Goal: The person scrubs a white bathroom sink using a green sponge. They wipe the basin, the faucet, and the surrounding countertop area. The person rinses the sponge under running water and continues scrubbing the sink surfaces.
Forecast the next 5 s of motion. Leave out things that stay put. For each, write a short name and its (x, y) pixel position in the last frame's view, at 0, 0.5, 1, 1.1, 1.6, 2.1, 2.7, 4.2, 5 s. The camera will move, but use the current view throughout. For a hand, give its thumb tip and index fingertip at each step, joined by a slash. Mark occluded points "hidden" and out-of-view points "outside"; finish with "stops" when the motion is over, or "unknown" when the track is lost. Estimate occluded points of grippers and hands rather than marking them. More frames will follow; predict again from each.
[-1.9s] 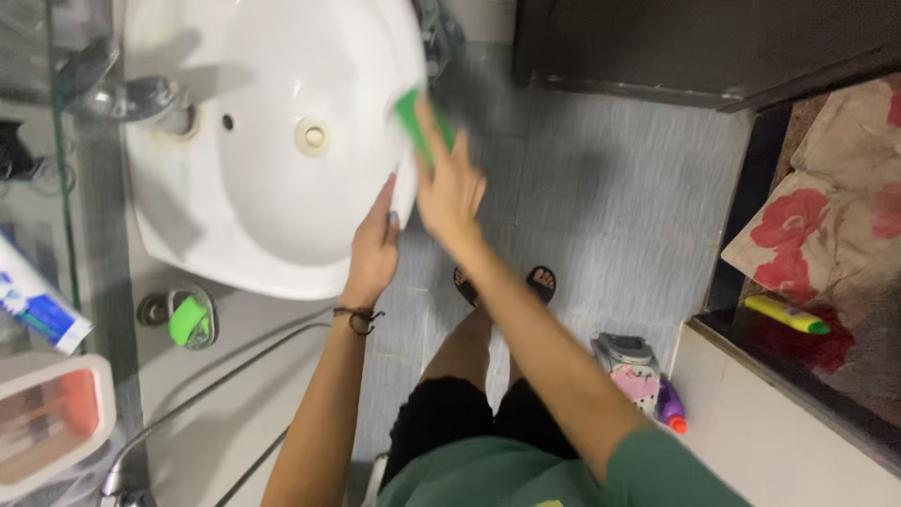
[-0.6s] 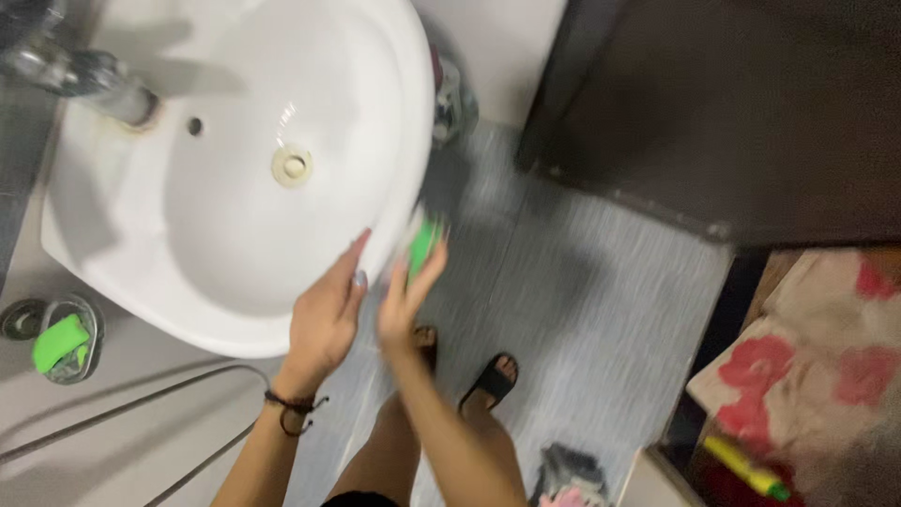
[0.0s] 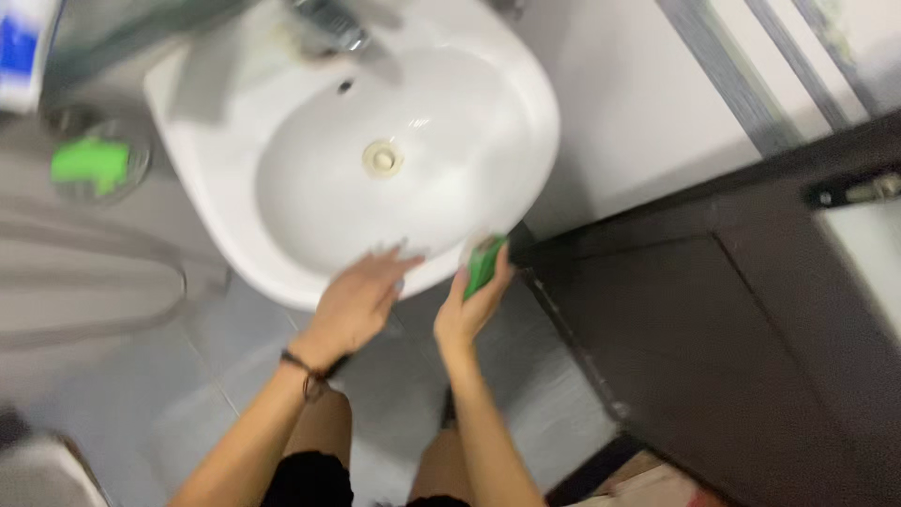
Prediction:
green scrub brush: (483, 265) (461, 263) (410, 297) (383, 344) (337, 305) (215, 276) (244, 332) (201, 289) (292, 163)
left hand: (402, 283)/(420, 253) (340, 403)/(311, 373) (358, 424)/(341, 397) (380, 407)/(366, 379) (339, 333)/(324, 315) (214, 294)/(210, 264) (231, 346)/(233, 315) (195, 307)/(183, 271) (255, 152)/(295, 149)
right hand: (462, 268)/(504, 247) (434, 270)/(485, 251) (412, 304)/(415, 299) (393, 357)/(380, 329) (395, 363)/(406, 338) (526, 353)/(512, 324) (552, 344)/(540, 318) (424, 378)/(412, 356) (389, 380)/(379, 359)

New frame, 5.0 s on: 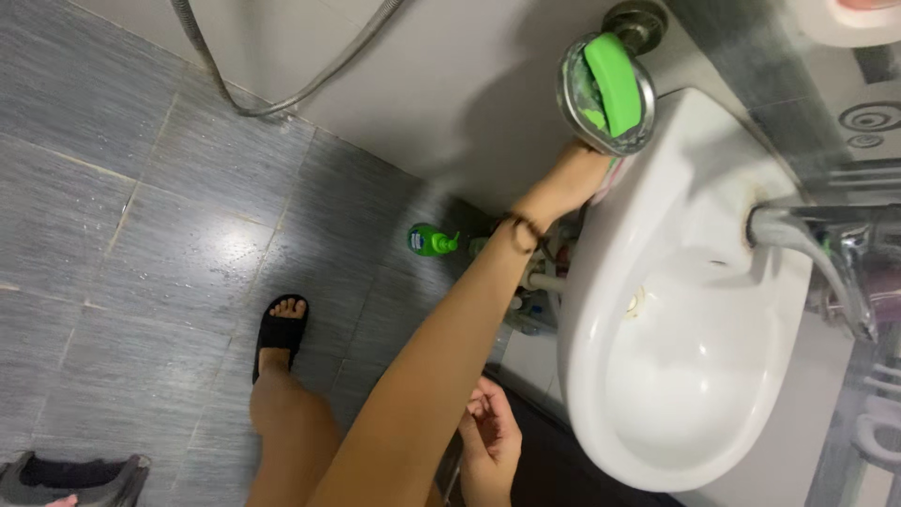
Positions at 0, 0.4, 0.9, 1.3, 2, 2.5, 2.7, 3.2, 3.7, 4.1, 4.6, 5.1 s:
green scrub brush: (608, 177) (617, 179) (609, 182) (597, 181) (473, 363) (506, 417) (568, 441) (581, 426) (565, 403) (533, 453) (509, 414) (567, 422)
left hand: (619, 143)/(613, 169) (635, 140)/(626, 173) (619, 153)/(618, 174) (599, 166)/(608, 173) (472, 330)/(493, 335) (509, 385)/(532, 403) (563, 413)/(586, 432) (580, 404)/(601, 420) (568, 387)/(583, 396) (545, 438)/(527, 432) (632, 483)/(645, 441) (622, 444)/(653, 407)
right hand: (459, 405)/(463, 375) (457, 401)/(458, 379) (457, 406)/(456, 385) (461, 419)/(459, 391) (507, 457)/(505, 435) outside outside outside outside (556, 455)/(532, 432) (521, 421)/(501, 401) (577, 415)/(575, 409)

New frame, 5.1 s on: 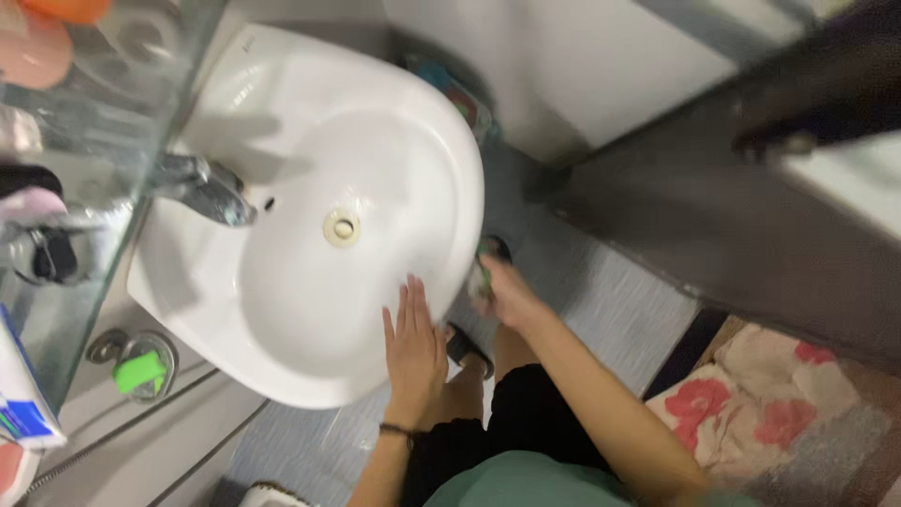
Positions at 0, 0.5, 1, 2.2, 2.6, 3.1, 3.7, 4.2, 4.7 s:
green scrub brush: (481, 276) (398, 71) (357, 10) (283, 159) (246, 183) (280, 193) (254, 192) (289, 199) (251, 188)
left hand: (440, 324)/(414, 281) (445, 326)/(423, 282) (458, 317)/(431, 277) (311, 334)/(280, 314) (331, 335)/(302, 315) (327, 333)/(298, 317) (337, 331)/(307, 314) (341, 342)/(313, 326) (341, 333)/(311, 315)
right hand: (487, 252)/(471, 265) (397, 70)/(390, 67) (356, 6)/(357, 26) (279, 173)/(259, 145) (245, 196)/(224, 171) (283, 203)/(255, 176) (259, 205)/(232, 177) (303, 215)/(276, 186) (261, 199)/(239, 173)

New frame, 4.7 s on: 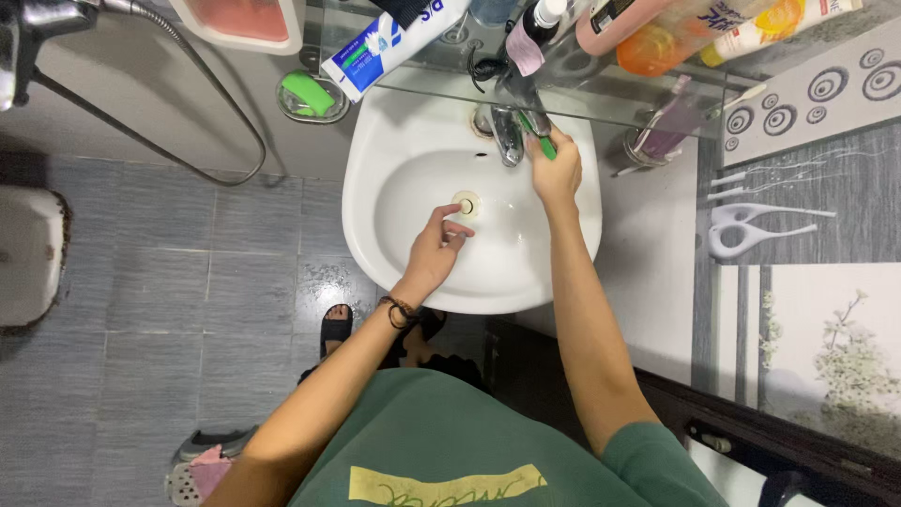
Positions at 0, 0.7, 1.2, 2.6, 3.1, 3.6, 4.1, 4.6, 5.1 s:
green scrub brush: (536, 135) (476, 222) (502, 144) (494, 127) (497, 125) (471, 118) (461, 97) (463, 122) (462, 89)
left hand: (460, 238)/(458, 210) (470, 217)/(481, 220) (502, 167)/(510, 131) (495, 145)/(499, 112) (496, 142)/(499, 109) (474, 125)/(458, 101) (464, 108)/(449, 94) (466, 125)/(449, 108) (468, 104)/(452, 80)
right hand: (532, 145)/(543, 124) (493, 219)/(466, 230) (493, 262)/(465, 263) (501, 267)/(489, 266) (497, 266)/(485, 266) (498, 268)/(486, 267) (502, 273)/(492, 273) (496, 272)/(484, 271) (494, 276)/(481, 273)

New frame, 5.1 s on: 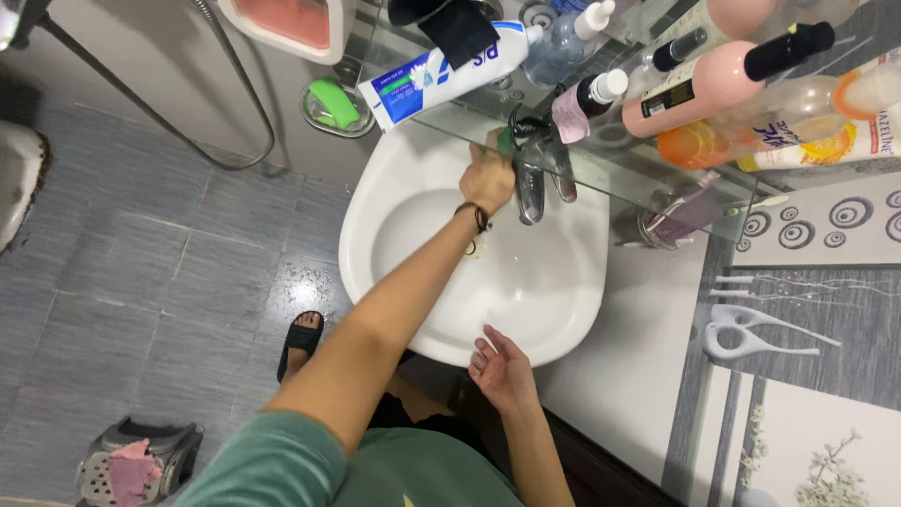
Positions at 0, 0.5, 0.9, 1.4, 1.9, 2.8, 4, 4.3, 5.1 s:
green scrub brush: (503, 145) (498, 168) (504, 162) (504, 161) (492, 269) (549, 196) (543, 195) (539, 195) (571, 177)
chrome faucet lever: (562, 176) (562, 176) (562, 176) (562, 176) (562, 176) (536, 163) (527, 153) (522, 152) (516, 159)
left hand: (506, 161)/(494, 135) (502, 175)/(488, 154) (508, 170)/(493, 151) (510, 168)/(495, 152) (487, 249)/(494, 271) (530, 183)/(522, 151) (532, 182)/(529, 145) stops
right hand: (497, 336)/(484, 330) (497, 325)/(485, 319) (491, 325)/(480, 321) (497, 332)/(484, 326) (523, 274)/(484, 273) (553, 193)/(562, 178) (549, 187)/(550, 177) (549, 189)/(551, 175) (583, 178)/(574, 161)

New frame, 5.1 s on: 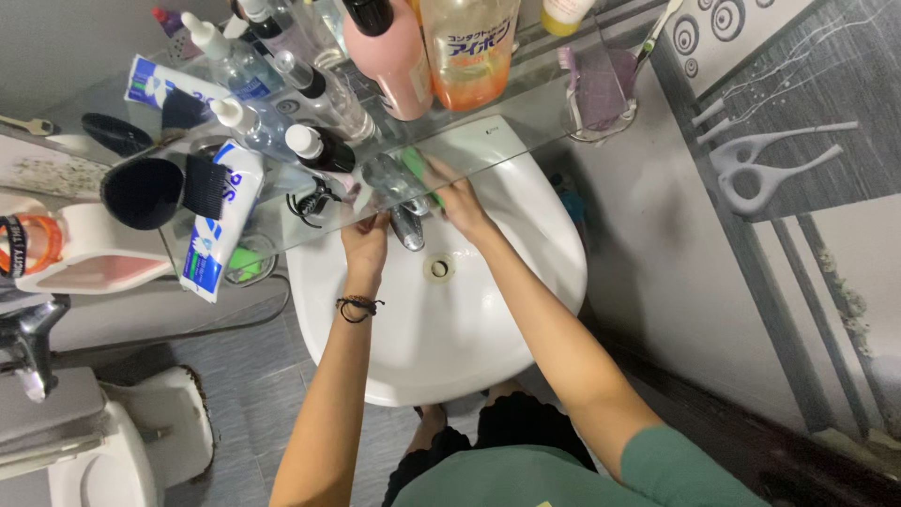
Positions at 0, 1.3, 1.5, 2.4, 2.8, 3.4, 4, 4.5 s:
green scrub brush: (420, 172) (418, 175) (416, 198) (397, 210) (398, 213) (421, 183) (429, 218) (348, 269)
chrome faucet lever: (372, 194) (367, 204) (364, 206) (357, 205) (355, 204) (351, 216) (367, 205) (387, 206)
left hand: (387, 211)/(359, 183) (387, 221)/(363, 205) (384, 220)/(361, 207) (384, 226)/(349, 207) (384, 224)/(348, 204) (342, 200)/(334, 190) (375, 220)/(347, 205) (339, 317)/(325, 301)
right hand: (423, 168)/(415, 153) (420, 184)/(416, 157) (418, 213)/(415, 180) (397, 226)/(383, 199) (401, 220)/(401, 193) (418, 186)/(422, 169) (424, 213)/(428, 207) (344, 278)/(353, 245)

